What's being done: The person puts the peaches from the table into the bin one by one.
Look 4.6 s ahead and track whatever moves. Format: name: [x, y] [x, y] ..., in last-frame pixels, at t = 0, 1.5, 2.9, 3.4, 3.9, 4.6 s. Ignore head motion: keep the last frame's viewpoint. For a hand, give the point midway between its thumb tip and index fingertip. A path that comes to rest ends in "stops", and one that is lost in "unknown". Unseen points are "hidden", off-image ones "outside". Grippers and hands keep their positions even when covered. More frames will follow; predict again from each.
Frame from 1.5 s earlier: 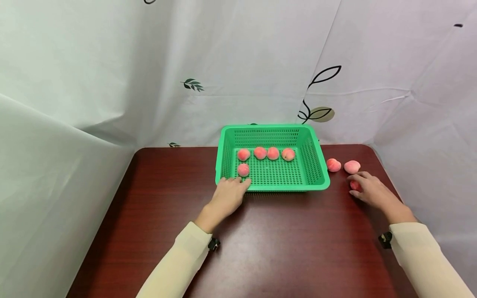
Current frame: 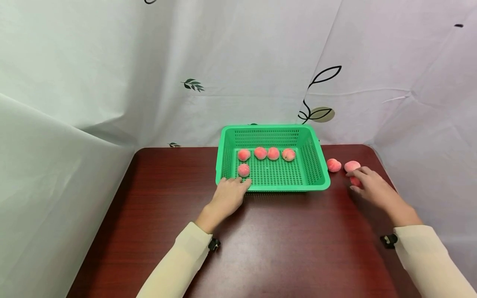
pink peach: [356, 180] [307, 153] [263, 159] [260, 164] [259, 167] [260, 169]
right hand: [350, 184] [299, 155] [259, 167] [256, 171] stops

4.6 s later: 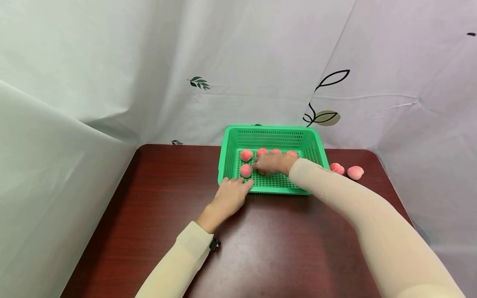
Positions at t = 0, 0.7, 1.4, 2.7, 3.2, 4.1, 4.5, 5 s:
right hand: [259, 174] [258, 174] [259, 175] [294, 156] [316, 152] [332, 161] [329, 166] [329, 168]

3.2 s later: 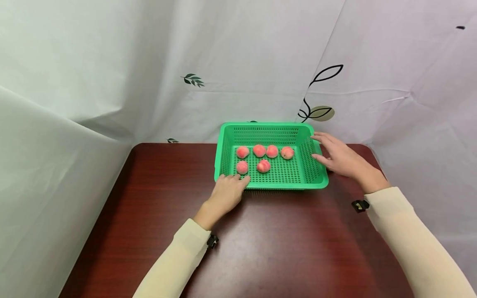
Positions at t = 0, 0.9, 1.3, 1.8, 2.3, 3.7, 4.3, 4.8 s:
pink peach: [332, 164] [332, 164] [332, 164] [330, 164] [330, 164] [330, 165] [337, 153] [334, 142]
right hand: [311, 148] [327, 156] [324, 161] [324, 163] [321, 165] [323, 167] [330, 154] [325, 142]

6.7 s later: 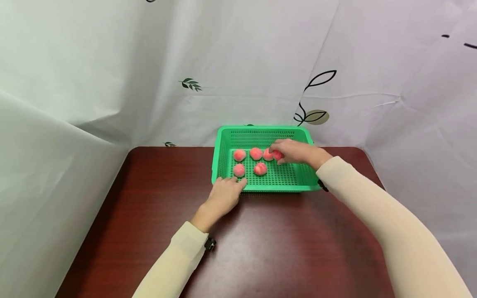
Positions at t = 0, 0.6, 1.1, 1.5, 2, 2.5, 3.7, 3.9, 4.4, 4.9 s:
pink peach: [277, 155] [275, 162] [272, 165] [272, 166] [271, 168] stops
right hand: [271, 160] [269, 167] [270, 170] [270, 172] [269, 173] [267, 173] [266, 171] [267, 169] [272, 157] [298, 152]

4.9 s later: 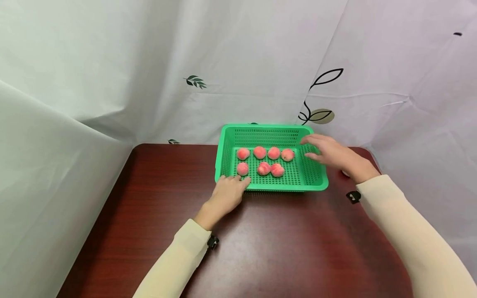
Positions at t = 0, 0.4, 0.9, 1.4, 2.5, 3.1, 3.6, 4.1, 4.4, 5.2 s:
pale pink peach: [347, 172] [347, 172] [347, 172] [348, 169] [348, 171] [347, 171] [347, 171] [350, 163] [347, 154] [324, 139]
right hand: [302, 151] [319, 152] [335, 158] [342, 165] [342, 171] [343, 172] [343, 171] [345, 163] [341, 155] [316, 141]

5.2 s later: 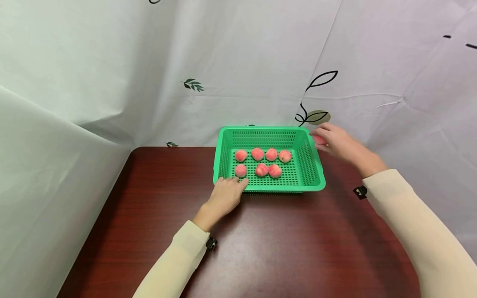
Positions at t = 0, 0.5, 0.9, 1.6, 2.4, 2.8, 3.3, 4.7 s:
pale pink peach: [320, 140] [301, 142] [294, 147] [286, 159] [287, 165] [287, 166] hidden [290, 167]
right hand: [313, 141] [293, 145] [287, 152] [283, 167] [288, 167] [287, 171] unknown

